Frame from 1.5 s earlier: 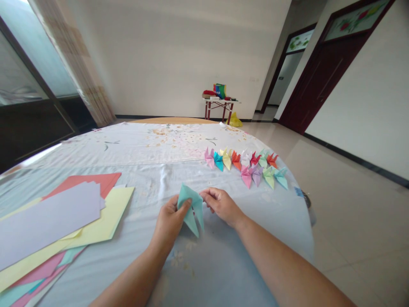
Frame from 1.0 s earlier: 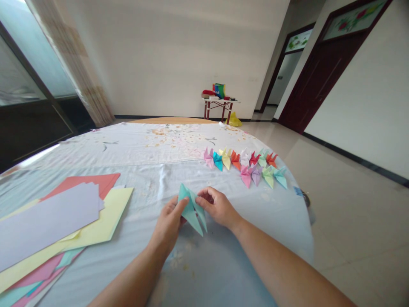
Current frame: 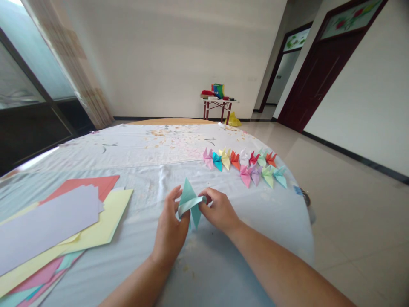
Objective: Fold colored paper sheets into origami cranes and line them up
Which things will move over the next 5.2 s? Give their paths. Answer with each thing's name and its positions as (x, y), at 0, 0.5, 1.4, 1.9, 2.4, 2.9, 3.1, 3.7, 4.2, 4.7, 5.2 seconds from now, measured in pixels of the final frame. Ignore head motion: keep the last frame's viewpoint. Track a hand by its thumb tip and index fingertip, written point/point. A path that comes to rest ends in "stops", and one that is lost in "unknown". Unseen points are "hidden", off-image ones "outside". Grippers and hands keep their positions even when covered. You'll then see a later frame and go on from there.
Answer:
light teal folded origami paper: (191, 203) (191, 203) (191, 209) (188, 208) (188, 209) (186, 209) (185, 209) (184, 211) stops
left hand: (189, 207)/(180, 189) (189, 203)/(181, 189) (190, 198)/(191, 194) (190, 200)/(179, 198) (189, 200)/(187, 199) (184, 197)/(185, 198) (183, 196)/(182, 201) (181, 194)/(181, 202) (186, 195)/(180, 195) (190, 199)/(185, 196) (188, 198)/(183, 198)
right hand: (198, 202)/(199, 201) (199, 198)/(197, 198) (196, 200)/(194, 194) (193, 203)/(193, 194) (192, 205)/(192, 195) (191, 207)/(190, 197) (190, 210)/(189, 198) (189, 211)/(189, 196) (189, 211)/(191, 203) (191, 211)/(191, 199) (192, 215)/(193, 200)

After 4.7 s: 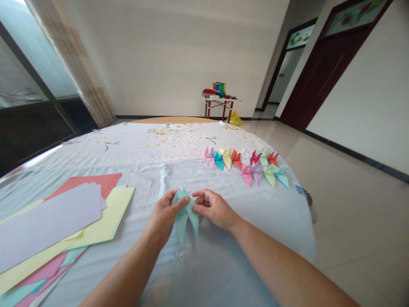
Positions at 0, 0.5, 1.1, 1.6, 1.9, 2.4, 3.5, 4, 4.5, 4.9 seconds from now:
light teal folded origami paper: (186, 211) (186, 212) (187, 213) (189, 214) (191, 214) (193, 218) (192, 219) (192, 219) (191, 210) (194, 213)
left hand: (191, 197)/(186, 194) (189, 196)/(185, 196) (191, 197)/(184, 196) (191, 197)/(188, 196) (188, 195)/(185, 186) (186, 195)/(188, 196) (189, 195)/(186, 196) (186, 192)/(184, 194) (200, 205)/(193, 198) (202, 211)/(195, 197)
right hand: (192, 209)/(192, 197) (193, 213)/(194, 198) (195, 207)/(195, 198) (196, 205)/(195, 199) (197, 203)/(196, 198) (197, 208)/(194, 205) (196, 208)/(193, 206) (196, 207)/(193, 205) (198, 202)/(196, 197) (197, 202)/(199, 202)

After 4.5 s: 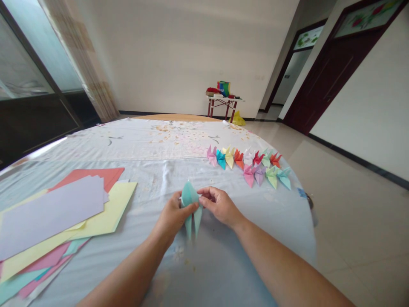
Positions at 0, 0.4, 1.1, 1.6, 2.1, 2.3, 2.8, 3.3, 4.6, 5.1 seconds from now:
light teal folded origami paper: (192, 207) (195, 211) (196, 213) (200, 216) (200, 215) (203, 212) (202, 216) stops
left hand: (201, 203)/(195, 196) (203, 209)/(196, 195) (203, 212)/(199, 195) (205, 218)/(202, 199) (204, 204)/(203, 195) (198, 199)/(204, 195) (199, 211)/(198, 204) (201, 216)/(202, 211) (206, 223)/(201, 210) (205, 223)/(201, 206)
right hand: (199, 200)/(197, 194) (198, 200)/(200, 199) (199, 198)/(203, 201) (204, 195)/(205, 196) (204, 194)/(203, 193) (205, 193)/(205, 190) (204, 198)/(203, 192) (203, 199)/(203, 197) stops

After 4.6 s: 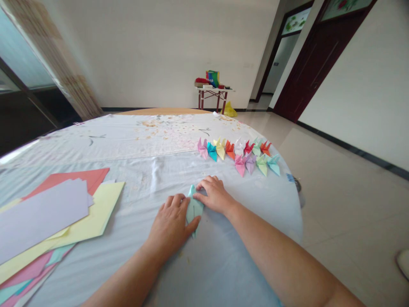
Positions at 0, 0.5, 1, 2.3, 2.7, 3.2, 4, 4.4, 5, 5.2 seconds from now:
left hand: (198, 216)/(193, 203) (198, 216)/(193, 200) (197, 217)/(198, 200) (198, 217)/(198, 200) (197, 218)/(198, 200) (197, 217)/(199, 200) (194, 223)/(192, 207) (195, 223)/(192, 207) (187, 210)/(191, 203) (187, 212)/(191, 202)
right hand: (194, 196)/(197, 191) (195, 194)/(197, 190) (195, 192)/(197, 190) (195, 188)/(199, 187) (196, 186)/(199, 186) (192, 188)/(198, 188) (191, 190)/(198, 188) (190, 188)/(198, 184) (195, 197)/(202, 199) (194, 200)/(201, 199)

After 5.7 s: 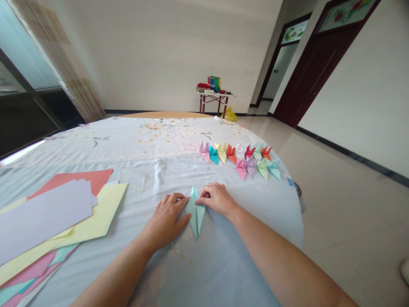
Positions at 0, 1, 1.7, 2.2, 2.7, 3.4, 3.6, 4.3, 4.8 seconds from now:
left hand: (188, 214)/(193, 200) (205, 219)/(201, 207) (200, 217)/(199, 207) (202, 220)/(198, 206) (201, 221)/(197, 206) (200, 220)/(198, 205) (200, 220)/(198, 204) (192, 196)/(190, 199) (190, 195)/(189, 197)
right hand: (195, 202)/(202, 201) (195, 201)/(202, 200) (195, 201)/(202, 200) (194, 198)/(201, 196) (193, 192)/(200, 191) (193, 191)/(197, 191) (192, 192)/(195, 191) (192, 188)/(194, 187) (193, 185)/(193, 188)

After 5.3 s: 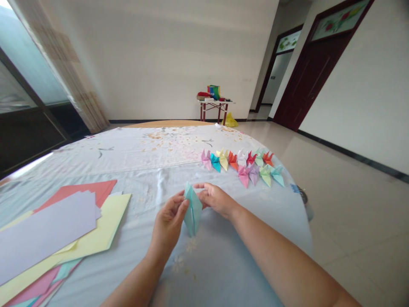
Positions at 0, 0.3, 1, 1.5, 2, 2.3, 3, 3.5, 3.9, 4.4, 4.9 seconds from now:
light teal folded origami paper: (192, 210) (186, 220) (192, 220) (194, 216) (196, 214) (195, 214) (199, 212) (205, 206) (202, 219) (204, 218) (203, 214)
left hand: (188, 201)/(189, 201) (187, 201)/(179, 197) (199, 211)/(191, 202) (200, 212)/(197, 210) (195, 206)/(200, 210) (193, 206)/(199, 210) (198, 208)/(204, 213) (209, 225)/(209, 215) (201, 219)/(201, 205) (206, 231)/(208, 214) (207, 231)/(208, 214)
right hand: (195, 194)/(193, 189) (196, 195)/(194, 187) (197, 193)/(197, 185) (199, 190)/(198, 183) (200, 189)/(200, 181) (200, 188)/(200, 181) (202, 185)/(201, 180) (205, 182)/(205, 178) (199, 195)/(197, 189) (199, 197)/(198, 190) (201, 188)/(203, 185)

